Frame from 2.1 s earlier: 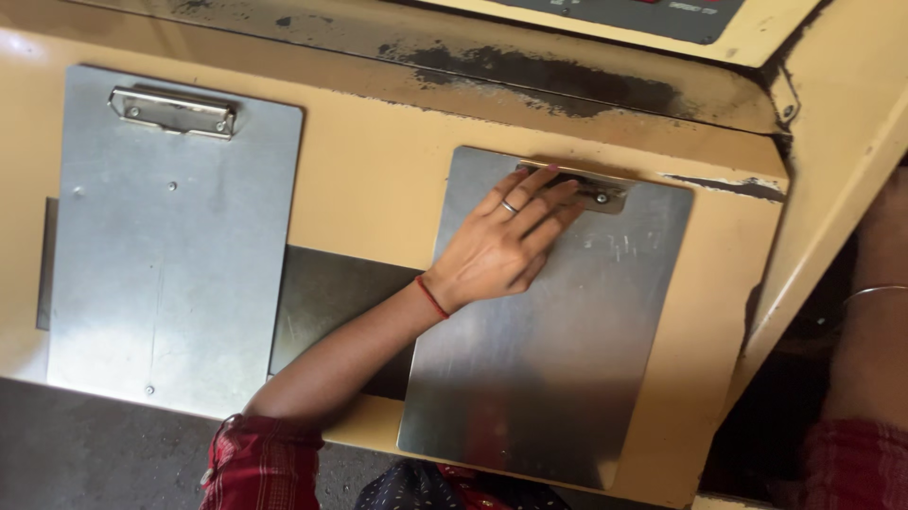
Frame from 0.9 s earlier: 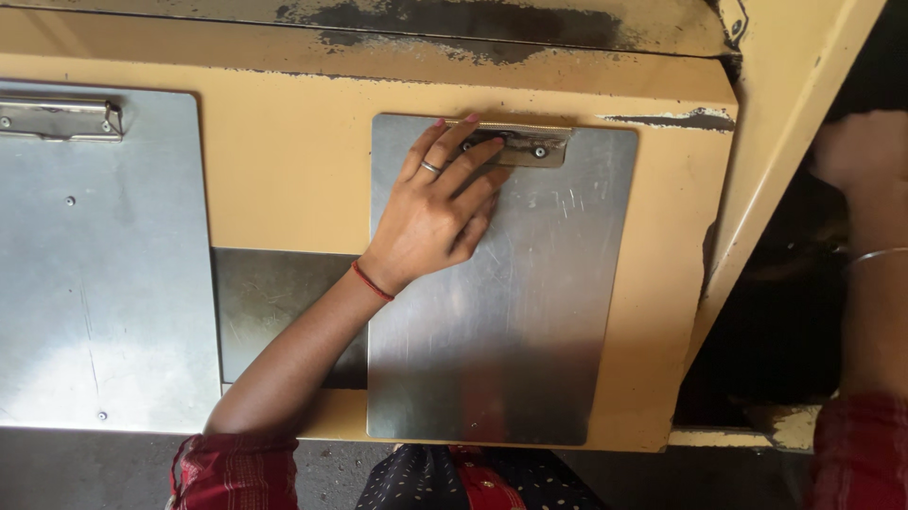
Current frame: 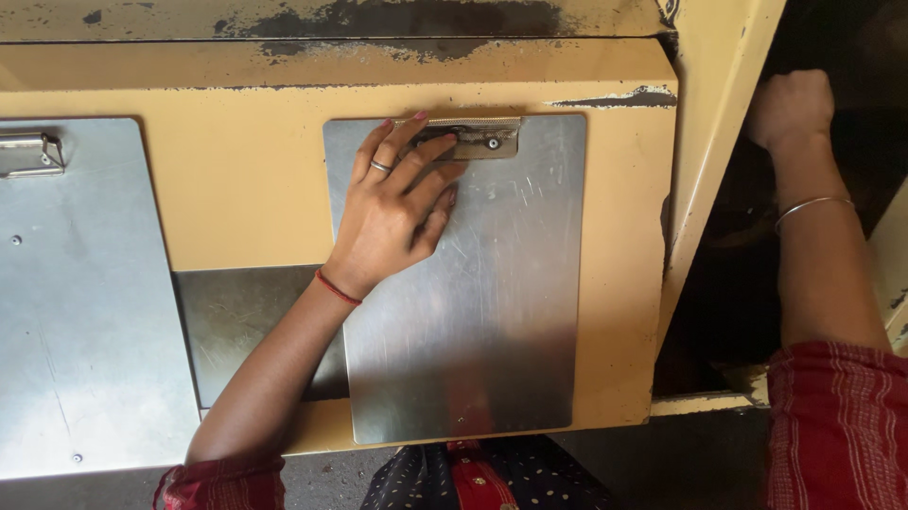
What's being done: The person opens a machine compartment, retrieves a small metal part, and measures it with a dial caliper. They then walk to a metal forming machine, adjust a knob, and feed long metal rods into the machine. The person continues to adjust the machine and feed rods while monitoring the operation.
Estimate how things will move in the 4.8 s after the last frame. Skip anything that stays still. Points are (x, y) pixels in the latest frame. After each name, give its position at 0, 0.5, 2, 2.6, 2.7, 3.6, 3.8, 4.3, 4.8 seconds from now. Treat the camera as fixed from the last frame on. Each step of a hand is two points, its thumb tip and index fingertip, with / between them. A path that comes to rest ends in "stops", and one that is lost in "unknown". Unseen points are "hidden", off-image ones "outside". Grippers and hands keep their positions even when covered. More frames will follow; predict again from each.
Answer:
blue scoop with wire handle: hidden hidden hidden hidden (782, 100) (780, 234) (800, 227) (726, 241) hidden
left hand: (447, 195)/(456, 173) (448, 196)/(458, 162) (682, 388)/(687, 348) (672, 389)/(678, 355) (662, 394)/(669, 361) (640, 398)/(648, 357) (642, 399)/(651, 357) (652, 396)/(654, 364) (654, 392)/(654, 360)
right hand: (756, 105)/(773, 119) (748, 107)/(762, 120) (755, 118)/(753, 129) (788, 152)/(794, 146) (796, 197)/(811, 165) (724, 353)/(729, 335) (756, 379)/(765, 362) (771, 111)/(747, 135) (822, 95)/(826, 112)

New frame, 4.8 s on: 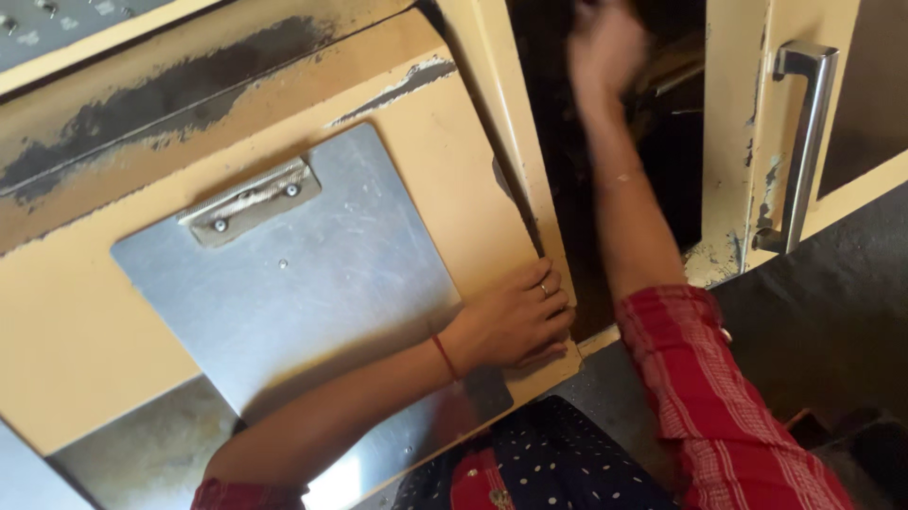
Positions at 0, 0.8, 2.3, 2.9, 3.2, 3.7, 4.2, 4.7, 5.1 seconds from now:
small machined metal pin: hidden (635, 117) hidden (467, 265) (449, 299) (458, 307) (468, 256) (456, 282) (458, 293)
yellow sliding machine door with window and handle: (830, 120) (830, 120) (658, 260) (683, 203) stops
slotted metal gauge plate: hidden hidden (377, 343) (425, 312) (436, 303) (441, 312) (419, 341) (409, 346) (399, 351)
slotted metal gauge plate: hidden hidden hidden hidden hidden hidden (429, 307) (429, 295) (447, 304)
left hand: (568, 348)/(561, 315) (566, 348)/(555, 312) (309, 442)/(291, 470) (427, 307)/(396, 319) (421, 295)/(435, 308) (431, 295)/(453, 305) (414, 313)/(389, 326) (429, 284)/(420, 298) (429, 285)/(451, 298)
right hand: outside (642, 129)/(655, 115) (568, 331)/(580, 325) (475, 264)/(469, 276) (454, 296)/(456, 302) (462, 304)/(466, 313) (478, 254)/(470, 259) (470, 284)/(466, 293) (467, 292)/(466, 294)

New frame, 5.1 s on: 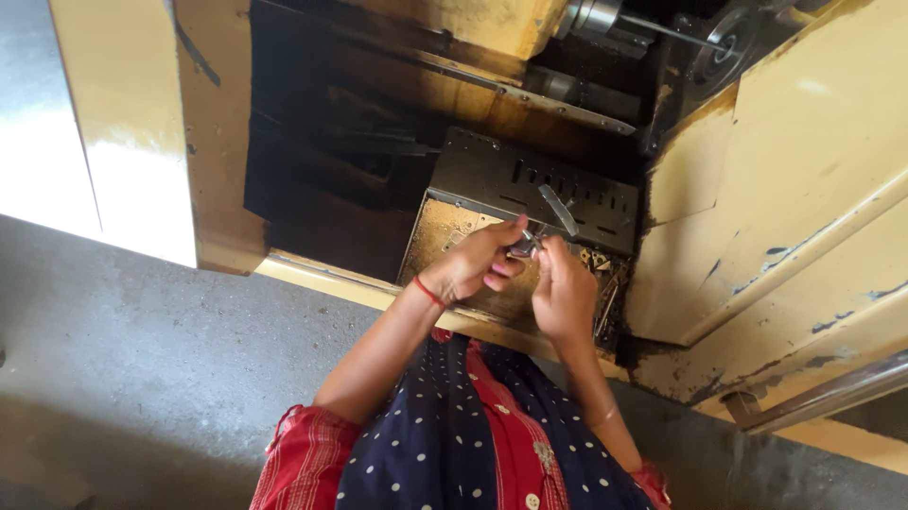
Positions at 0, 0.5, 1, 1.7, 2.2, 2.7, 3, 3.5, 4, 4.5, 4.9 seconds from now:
small machined metal pin: (535, 245) (611, 226) (567, 249) (554, 250) (549, 255) (570, 251) (467, 246) (485, 242) (314, 206) (366, 247) (568, 396)
slotted metal gauge plate: (458, 250) (451, 249) (451, 249) (451, 249) (451, 249) (451, 246) (450, 244) (471, 235) hidden hidden hidden
slotted metal gauge plate: (521, 245) (469, 235) (466, 236) (459, 238) (459, 238) (458, 236) (458, 236) (479, 227) (478, 230) (478, 230) hidden
slotted metal gauge plate: hidden (499, 227) (491, 225) (538, 242) (539, 253) (491, 229) hidden hidden hidden hidden hidden
left hand: (520, 215)/(526, 243) (469, 225)/(446, 225) (504, 241)/(476, 208) (532, 220)/(531, 238) (539, 227)/(542, 246) (492, 206)/(466, 205) (422, 220)/(417, 216) (340, 262)/(334, 256) (151, 290)/(143, 268) (28, 279)/outside (69, 238)/outside
right hand: (544, 251)/(541, 251) (609, 241)/(603, 238) (575, 258)/(588, 259) (565, 251)/(559, 249) (555, 259)/(562, 254) (539, 246)/(544, 244) (451, 258)/(467, 227) (478, 242)/(491, 222) (293, 202)/(269, 202) (345, 243)/(331, 235) (556, 356)/(552, 335)

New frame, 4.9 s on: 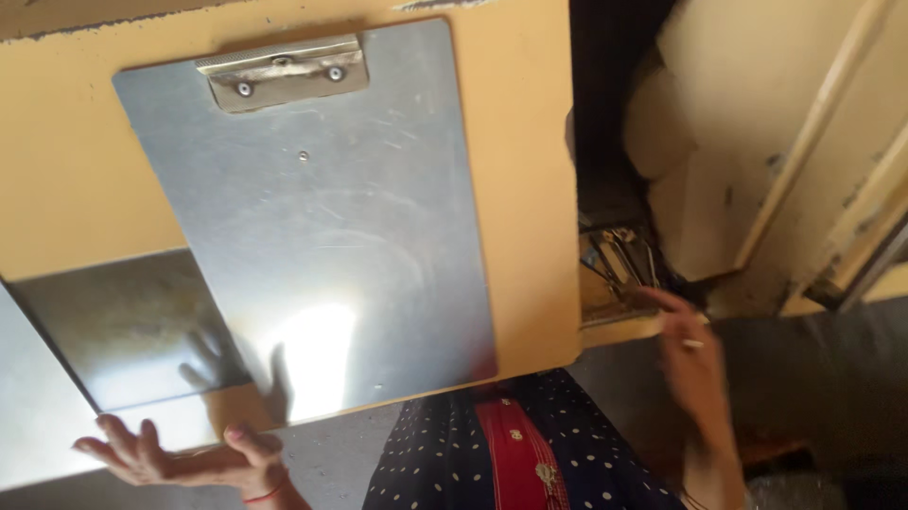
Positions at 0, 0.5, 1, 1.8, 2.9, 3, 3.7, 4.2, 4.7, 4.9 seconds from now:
small machined metal pin: (691, 343) (849, 485) outside outside outside outside outside outside outside outside
left hand: (231, 426)/(146, 425) (383, 402)/(329, 396) (617, 431)/(625, 427) outside outside outside outside outside outside outside
right hand: (662, 315)/(642, 300) (871, 453)/(798, 417) (854, 488)/(840, 484) outside outside outside outside outside outside outside

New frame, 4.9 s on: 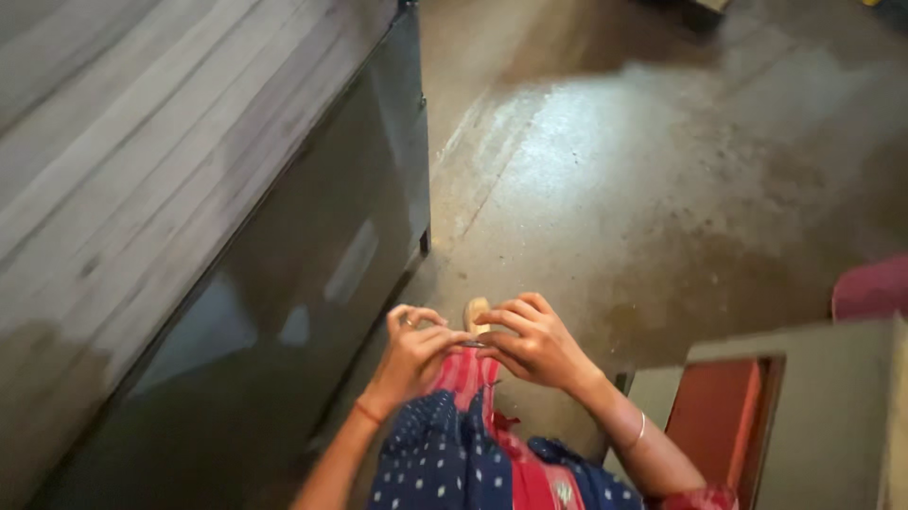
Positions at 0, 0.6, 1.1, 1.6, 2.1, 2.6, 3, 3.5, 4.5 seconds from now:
small machined metal pin: (474, 343) outside (309, 9) (202, 45) (337, 31) (343, 75) (320, 90) (262, 95) outside
dial caliper: hidden hidden hidden (258, 69) (209, 63) (163, 59) (128, 55) outside outside
left hand: (457, 350)/(465, 335) outside (312, 5)/(307, 8) (204, 42)/(201, 50) (336, 28)/(337, 35) (341, 69)/(340, 74) (318, 90)/(318, 92) (263, 91)/(262, 112) outside/(165, 16)
right hand: (491, 354)/(490, 341) (538, 20)/(543, 20) outside outside (269, 122)/(269, 141) (259, 225)/(259, 229) (165, 115)/(139, 121) (94, 36)/(57, 54) (119, 5)/(105, 14)

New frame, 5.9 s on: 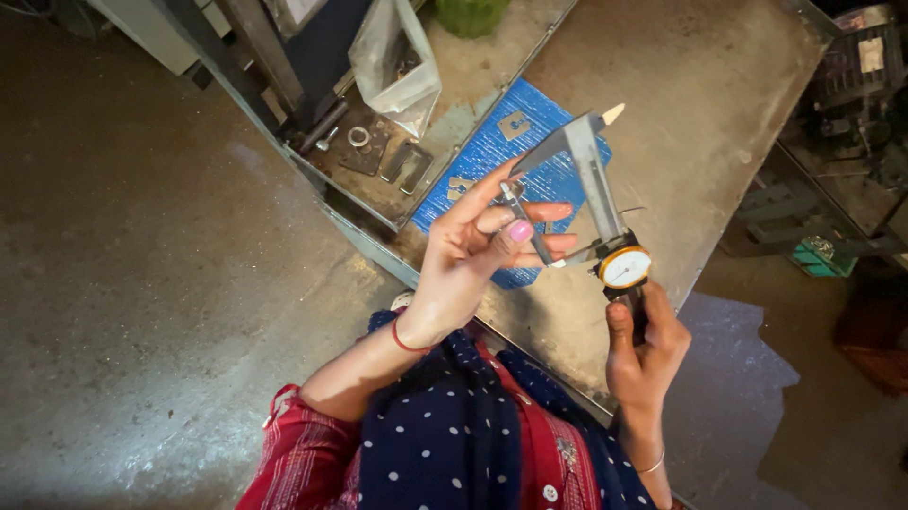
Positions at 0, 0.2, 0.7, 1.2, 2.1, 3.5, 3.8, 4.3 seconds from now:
small machined metal pin: (526, 222) (527, 226) (526, 234) (518, 235) (530, 238) (544, 243) (527, 253) (499, 272)
dial caliper: (619, 255) (626, 258) (627, 252) (618, 253) (620, 259) (567, 319) (542, 275) hidden
left hand: (524, 229)/(522, 155) (526, 232)/(525, 157) (522, 240)/(526, 166) (515, 242)/(519, 170) (527, 241)/(538, 173) (535, 249)/(581, 217) (523, 260)/(559, 237) (503, 282)/(520, 260)
right hand: (610, 297)/(625, 288) (621, 298)/(633, 290) (619, 282)/(628, 298) (606, 279)/(624, 303) (605, 303)/(614, 287) (577, 338)/(578, 305) (533, 282)/(530, 262) (414, 170)/(414, 158)

